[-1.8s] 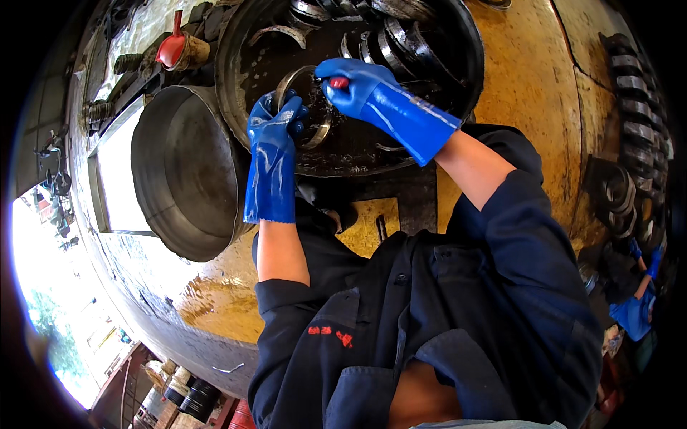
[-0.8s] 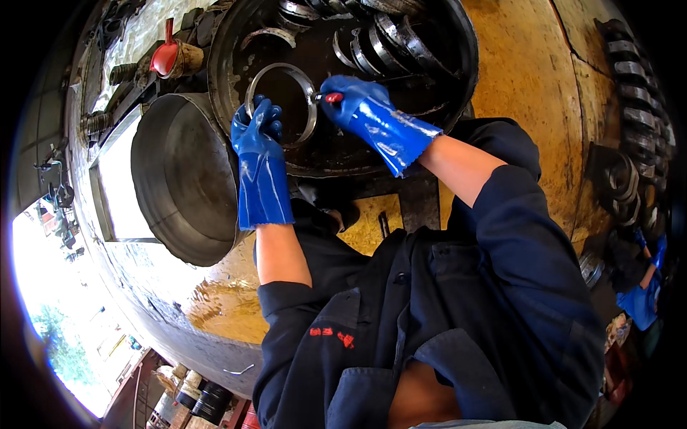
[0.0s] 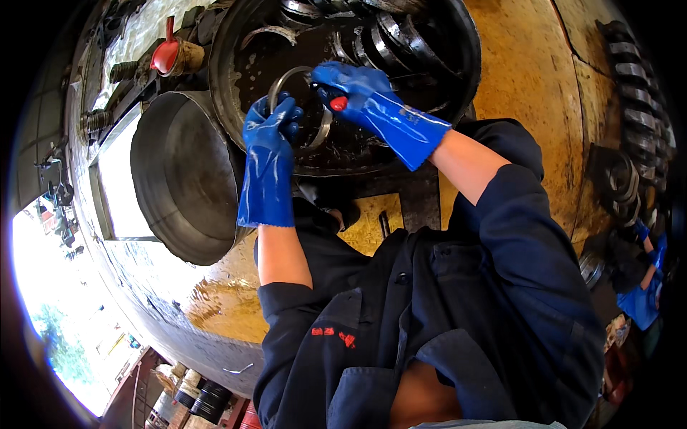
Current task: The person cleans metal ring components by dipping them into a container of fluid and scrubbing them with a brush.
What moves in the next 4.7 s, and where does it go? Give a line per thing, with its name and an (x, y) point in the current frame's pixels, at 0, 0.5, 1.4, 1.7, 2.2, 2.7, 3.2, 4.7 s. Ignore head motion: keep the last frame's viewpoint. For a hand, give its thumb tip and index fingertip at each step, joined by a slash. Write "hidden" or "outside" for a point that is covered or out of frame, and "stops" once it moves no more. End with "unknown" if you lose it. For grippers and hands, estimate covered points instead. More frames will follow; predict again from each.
red-tipped cleaning brush: (327, 94) (340, 103) (347, 95) (343, 110) (336, 144) (364, 63) (349, 60) (350, 69)
full steel ring: (299, 108) (304, 104) (316, 102) (327, 97) (308, 107) (304, 105) (300, 96) (295, 84)
left hand: (298, 92)/(289, 86) (306, 96)/(298, 91) (305, 99)/(304, 96) (323, 96)/(329, 95) (281, 88)/(314, 98) (247, 101)/(289, 106) (261, 89)/(299, 96) (274, 98)/(269, 83)
right hand: (326, 95)/(325, 81) (343, 117)/(339, 116) (343, 107)/(348, 115) (353, 111)/(358, 112) (327, 140)/(308, 136) (356, 73)/(348, 76) (334, 78)/(334, 78) (335, 77)/(344, 78)

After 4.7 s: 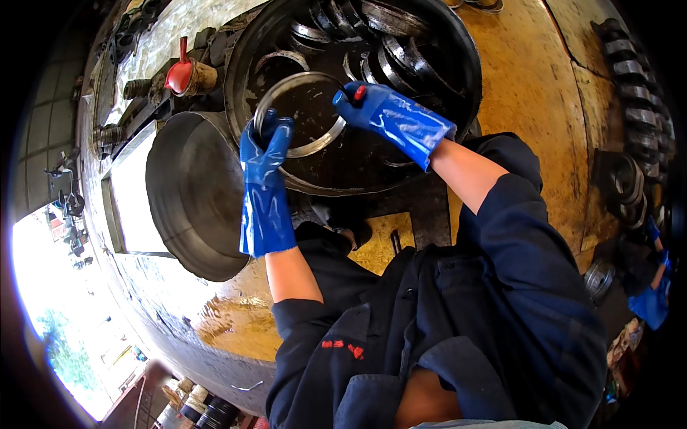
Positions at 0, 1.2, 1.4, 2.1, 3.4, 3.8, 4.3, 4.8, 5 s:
red-tipped cleaning brush: (351, 97) (352, 79) (379, 83) (329, 99) (351, 96) (330, 134) (326, 100) (356, 83) (359, 111)
full steel ring: (301, 114) (290, 131) (299, 118) (286, 125) (299, 111) (315, 137) (280, 134) (278, 130) (273, 115)
left hand: (282, 127)/(276, 114) (286, 142)/(279, 136) (285, 133)/(278, 126) (289, 133)/(286, 130) (282, 132)/(268, 115) (329, 142)/(314, 132) (295, 131)/(289, 124) (266, 142)/(258, 134) (257, 132)/(254, 134)
right hand: (337, 105)/(346, 105) (333, 88)/(330, 86) (362, 92)/(357, 82) (312, 111)/(314, 117) (331, 107)/(338, 108) (336, 122)/(329, 114) (312, 106)/(303, 103) (361, 91)/(345, 84) (355, 118)/(356, 121)

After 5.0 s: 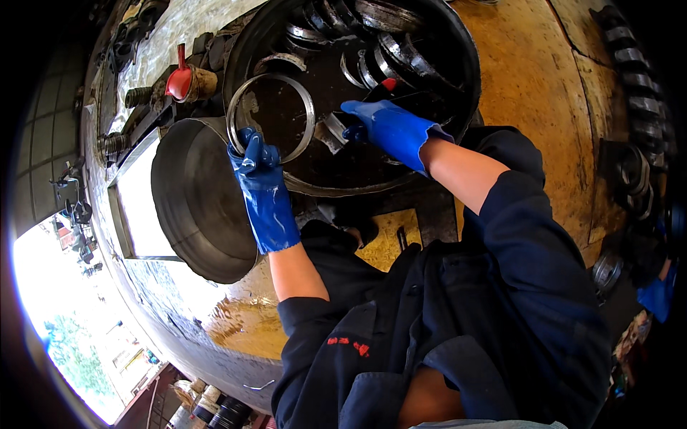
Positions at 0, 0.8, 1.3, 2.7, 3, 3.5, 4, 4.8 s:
red-tipped cleaning brush: (356, 110) (340, 110) (349, 92) (365, 86) (386, 70) (378, 70) (360, 130) (362, 127)
full steel ring: (270, 119) (285, 126) (296, 137) (316, 106) (333, 101) (286, 103) (269, 111) (273, 112)
left hand: (255, 137)/(253, 139) (245, 129)/(268, 119) (257, 125)/(275, 121) (267, 108)/(287, 101) (307, 121)/(307, 124) (265, 123)/(272, 121) (254, 129)/(261, 128) (259, 127)/(262, 127)
right hand: (353, 118)/(354, 121) (330, 115)/(334, 118) (353, 105)/(339, 98) (363, 105)/(354, 85) (371, 92)/(369, 76) (361, 78)/(362, 86) (359, 148)/(368, 146) (365, 144)/(373, 142)

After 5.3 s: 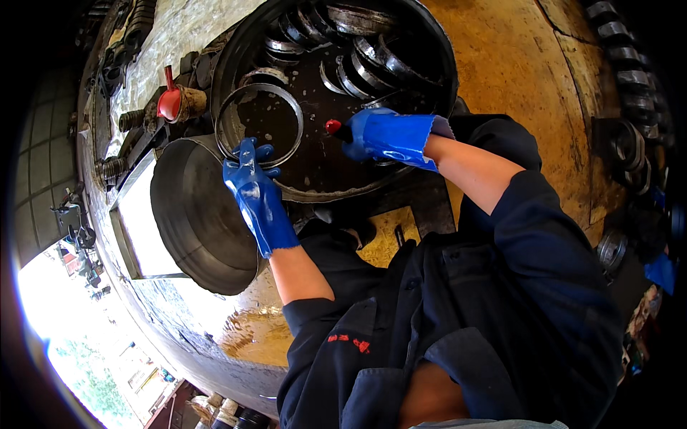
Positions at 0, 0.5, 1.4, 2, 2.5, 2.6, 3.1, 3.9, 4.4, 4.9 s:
red-tipped cleaning brush: (348, 132) (346, 136) (342, 146) (356, 138) (361, 140) (361, 142) (358, 154) (348, 152) (333, 118) (331, 88)
full steel ring: (259, 127) (272, 135) hidden hidden hidden hidden hidden hidden hidden hidden
steel half-ring shell: (264, 73) (264, 73) (264, 73) (264, 73) (264, 73) (264, 73) (276, 81) (279, 112) (268, 130) (291, 123)
left hand: (248, 141)/(251, 142) (257, 154)/(262, 155) outside (298, 149)/(301, 145) (305, 139)/(290, 129) (283, 129)/(263, 115) (259, 77)/(262, 72) (269, 122)/(262, 118) (281, 155)/(280, 156) (301, 156)/(297, 155)
right hand: (351, 147)/(360, 144) (353, 154)/(356, 148) (357, 159)/(355, 156) (364, 153)/(364, 146) (370, 153)/(369, 147) (366, 156)/(367, 149) (362, 157)/(370, 155) (360, 156)/(361, 157) (328, 127)/(336, 132) (313, 102)/(315, 111)

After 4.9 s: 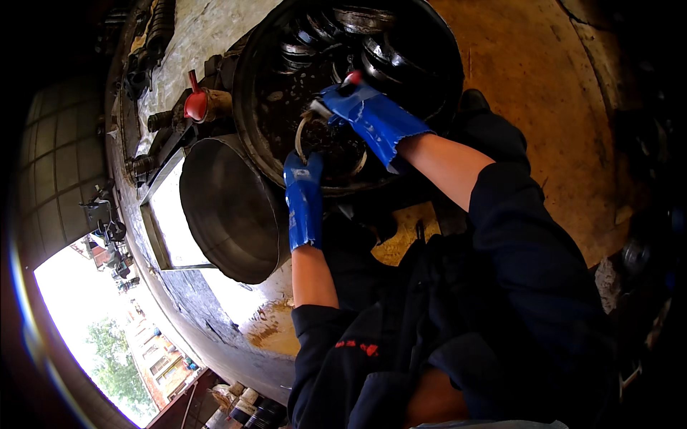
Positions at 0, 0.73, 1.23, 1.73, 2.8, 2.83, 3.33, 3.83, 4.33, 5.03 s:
red-tipped cleaning brush: (334, 95) (324, 126) (334, 155) (355, 126) (306, 119) (304, 122) (322, 159) (328, 146) (324, 152) (330, 132)
steel half-ring shell: (301, 131) (302, 143) (306, 153) (312, 148) (279, 157) (280, 156) (283, 151) (292, 129) (295, 126) (295, 123)
left hand: (312, 160)/(309, 160) (309, 152)/(313, 150) (314, 166)/(321, 158) (320, 160)/(319, 172) (286, 163)/(288, 171) (288, 162)/(287, 170) (287, 162)/(283, 170) (294, 150)/(290, 159) (299, 148)/(294, 154) (299, 145)/(293, 151)
right hand: (317, 110)/(322, 118) (323, 140)/(315, 138) (332, 173)/(321, 173) (356, 117)/(348, 131) (316, 126)/(314, 123) (315, 126)/(314, 123) (311, 156)/(302, 143) (333, 159)/(324, 160) (331, 156)/(338, 150) (334, 138)/(329, 129)

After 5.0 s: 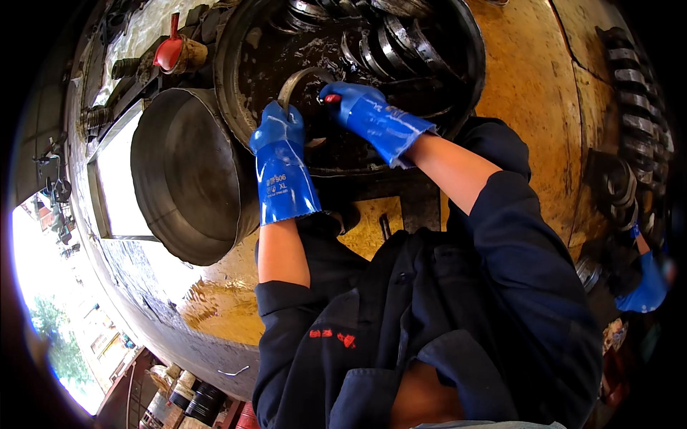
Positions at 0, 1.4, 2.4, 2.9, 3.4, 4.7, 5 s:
red-tipped cleaning brush: (327, 100) (328, 106) (330, 112) (331, 103) (312, 115) (311, 103) (323, 101)
steel half-ring shell: (294, 79) (289, 75) (295, 85) (285, 75) (282, 77) (276, 68) (287, 79)
left hand: (292, 105)/(281, 111) (287, 108)/(277, 111) (297, 106)/(286, 114) (281, 108)/(272, 117) (274, 113)/(267, 119) (268, 107)/(260, 112) (280, 110)/(273, 116)
right hand: (330, 107)/(326, 97) (320, 105)/(323, 98) (350, 78)/(331, 63) (336, 123)/(318, 114) (313, 117)/(312, 107) (317, 117)/(316, 112) (322, 102)/(321, 86)

